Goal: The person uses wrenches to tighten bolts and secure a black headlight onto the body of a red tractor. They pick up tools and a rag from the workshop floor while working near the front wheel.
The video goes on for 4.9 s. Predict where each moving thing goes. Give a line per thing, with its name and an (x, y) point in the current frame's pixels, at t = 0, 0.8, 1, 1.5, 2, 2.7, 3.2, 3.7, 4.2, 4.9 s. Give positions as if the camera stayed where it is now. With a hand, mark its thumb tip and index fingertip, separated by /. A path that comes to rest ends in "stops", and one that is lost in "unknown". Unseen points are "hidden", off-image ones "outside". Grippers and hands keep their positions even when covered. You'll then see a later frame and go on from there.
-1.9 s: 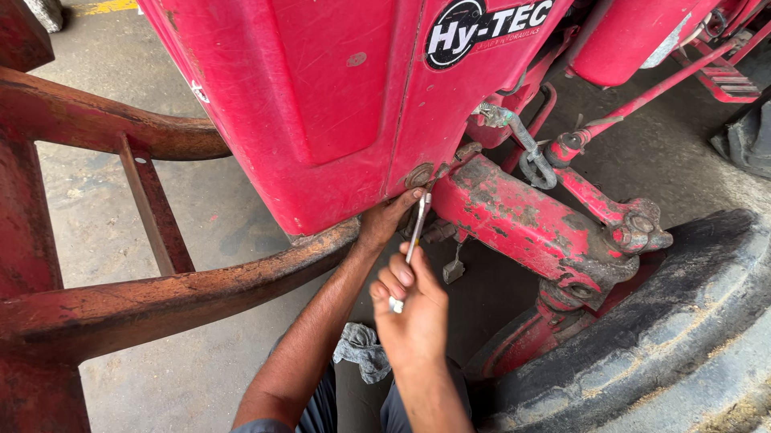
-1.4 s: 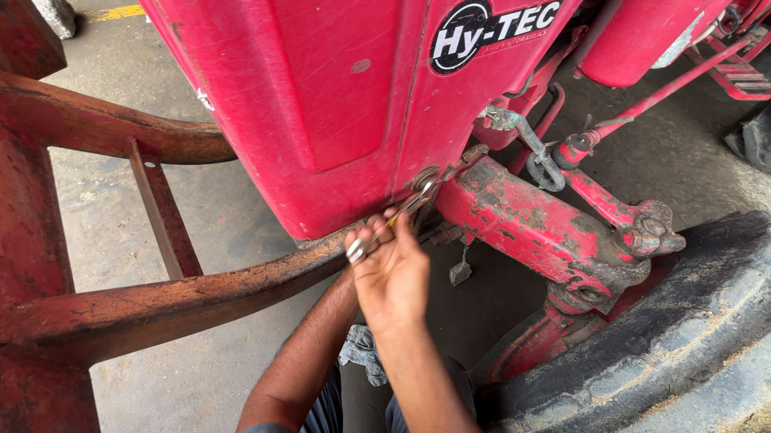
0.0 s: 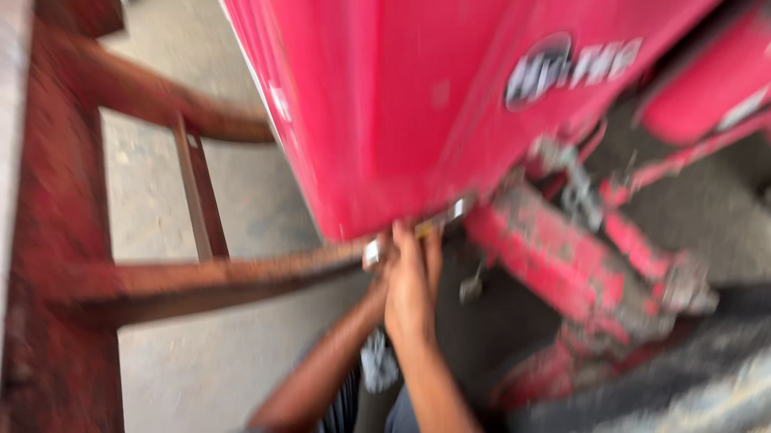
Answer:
silver open-end wrench with yellow band: (417, 230) (467, 181) (494, 154) (472, 163) (480, 150) (487, 153) (467, 173) (467, 169) (466, 168) (467, 158)
left hand: (418, 263)/(411, 247) (306, 216)/(319, 217) (316, 175)/(325, 177) (333, 155)/(351, 163) (325, 121)/(366, 136) (332, 122)/(374, 141) (330, 117)/(374, 138) (323, 108)/(370, 126) (376, 140)/(412, 158) (383, 134)/(417, 153)
right hand: (401, 225)/(405, 219) (423, 158)/(436, 160) (464, 128)/(455, 137) (442, 135)/(450, 154) (467, 145)/(502, 157) (486, 150)/(466, 165) (460, 171)/(426, 188) (458, 171)/(435, 184) (456, 166)/(427, 183) (457, 156)/(429, 178)

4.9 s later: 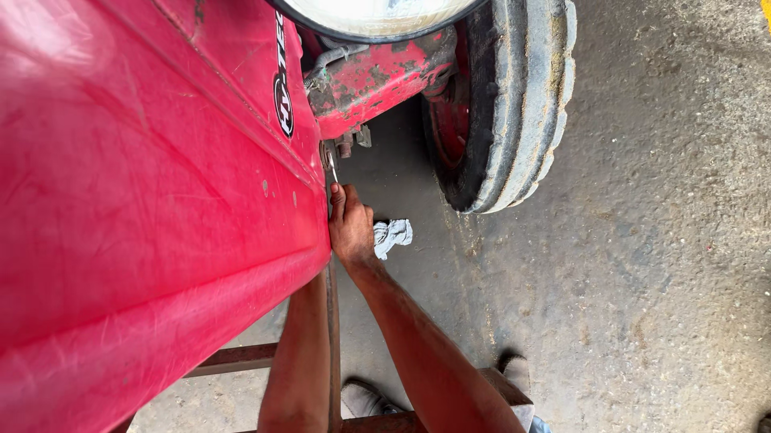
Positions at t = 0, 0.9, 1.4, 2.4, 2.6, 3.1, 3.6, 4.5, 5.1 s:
silver open-end wrench with yellow band: (335, 176) (331, 184) (338, 186) (334, 176) (335, 180) (347, 178) (388, 183) hidden hidden
left hand: (274, 208)/(291, 187) (276, 205)/(292, 184) (275, 206)/(292, 185) (275, 207)/(291, 187) (275, 207)/(292, 186) (279, 204)/(293, 186) (350, 185)/(360, 179) (324, 131)/(332, 126) (325, 124)/(342, 116)
right hand: (336, 184)/(335, 199) (326, 197)/(327, 199) (340, 200)/(337, 202) (339, 186)/(335, 187) (339, 189)/(335, 189) (341, 177)/(347, 177) (398, 184)/(381, 172) (296, 12)/(300, 12) (279, 22)/(295, 32)

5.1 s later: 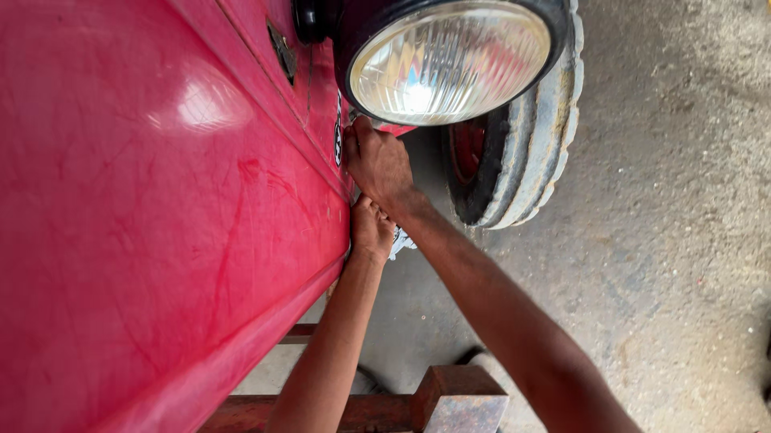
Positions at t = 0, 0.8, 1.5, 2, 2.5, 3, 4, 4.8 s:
left hand: (368, 185)/(380, 175) (375, 176)/(385, 161) (379, 204)/(383, 197) (356, 368)/(352, 372) (363, 315)/(341, 321) (365, 319)/(342, 325) (379, 263)/(389, 232) (547, 261)/(559, 274)
right hand: (350, 134)/(358, 136) (346, 134)/(360, 118) (348, 106)/(337, 120) (355, 115)/(344, 128) (359, 139)/(341, 145) (364, 140)/(351, 158) (359, 100)/(369, 95) (628, 321)/(601, 314)

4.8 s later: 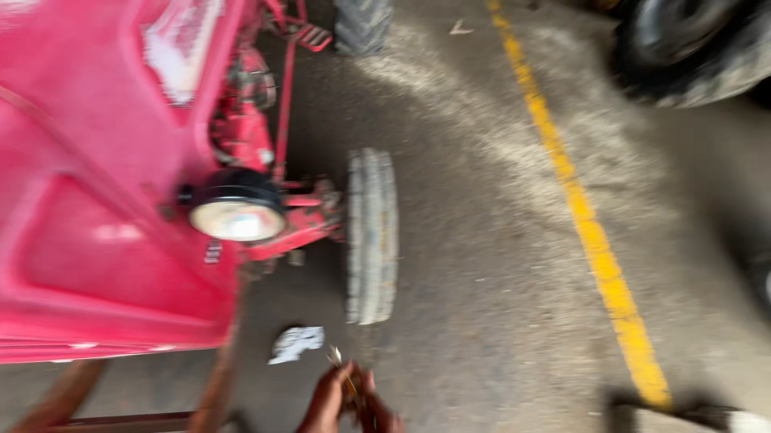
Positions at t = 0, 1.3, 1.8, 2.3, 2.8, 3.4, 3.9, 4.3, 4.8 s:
silver open-end wrench with yellow band: (346, 376) (422, 130) (379, 81) (316, 45) (262, 60) hidden hidden hidden (307, 28)
left hand: (347, 364)/(358, 372) (420, 116)/(428, 120) (374, 70)/(381, 75) (309, 37)/(312, 42) (264, 56)/(265, 61) (268, 87)/(262, 87) (270, 80)/(267, 81) (274, 62)/(272, 60) (299, 22)/(297, 29)
right hand: (371, 397)/(359, 394) (467, 168)/(467, 176) (414, 81)/(416, 88) (331, 49)/(330, 55) (273, 61)/(270, 61) (262, 66)/(261, 67) (257, 70)/(256, 73) (268, 67)/(263, 67) (285, 13)/(284, 17)

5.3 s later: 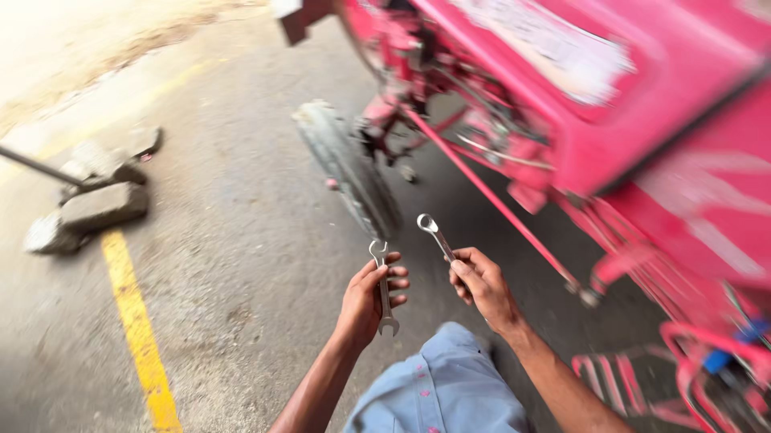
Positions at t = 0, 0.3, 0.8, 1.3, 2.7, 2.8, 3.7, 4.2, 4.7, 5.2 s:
silver open-end wrench with yellow band: (383, 289) (318, 289) (153, 173) outside (316, 39) (315, 42) (309, 38) (298, 30) (293, 32) (287, 30)
long silver ring wrench: (451, 257) (393, 265) (138, 179) (48, 3) (313, 42) (312, 45) (305, 41) (293, 34) (287, 38) (281, 39)
left hand: (382, 267)/(396, 254) (311, 266)/(327, 256) (140, 160)/(173, 167) outside (337, 28)/(342, 30) (341, 34)/(345, 36) (350, 37)/(357, 40) (350, 37)/(357, 39) (327, 27)/(335, 28) (290, 25)/(288, 33)
right hand: (456, 262)/(447, 261) (384, 251)/(380, 254) (137, 186)/(128, 173) outside (316, 35)/(321, 35) (314, 38)/(319, 39) (307, 36)/(311, 34) (295, 28)/(305, 27) (289, 32)/(299, 30) (279, 35)/(290, 33)

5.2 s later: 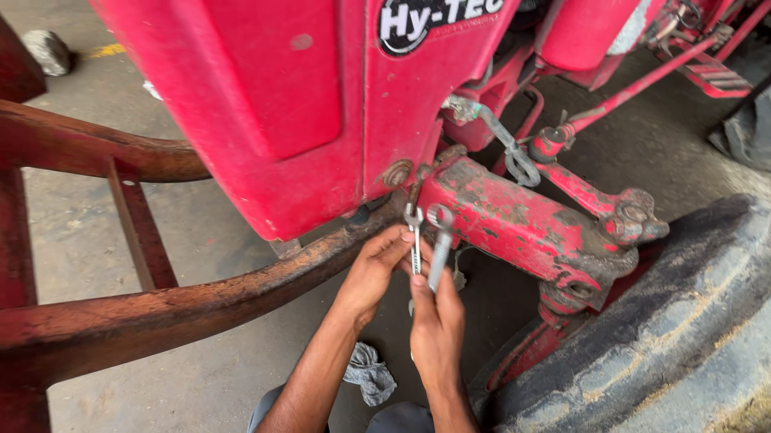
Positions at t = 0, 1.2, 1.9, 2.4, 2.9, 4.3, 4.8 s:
silver open-end wrench with yellow band: (416, 250) (450, 118) (442, 91) (475, 132) (410, 149) (424, 125) (419, 159)
long silver ring wrench: (434, 274) (538, 213) (520, 151) (682, 212) (546, 94) (557, 132) (467, 172)
left hand: (411, 236)/(424, 251) (418, 103)/(429, 102) (409, 109)/(426, 111) (438, 108)/(437, 128) (394, 142)/(415, 151) (410, 113)/(413, 112) (402, 145)/(411, 147)
right hand: (419, 278)/(419, 248) (530, 124)/(523, 124) (507, 65)/(488, 70) (622, 106)/(569, 143) (501, 44)/(453, 104) (624, 128)/(574, 164) (642, 139)/(614, 160)

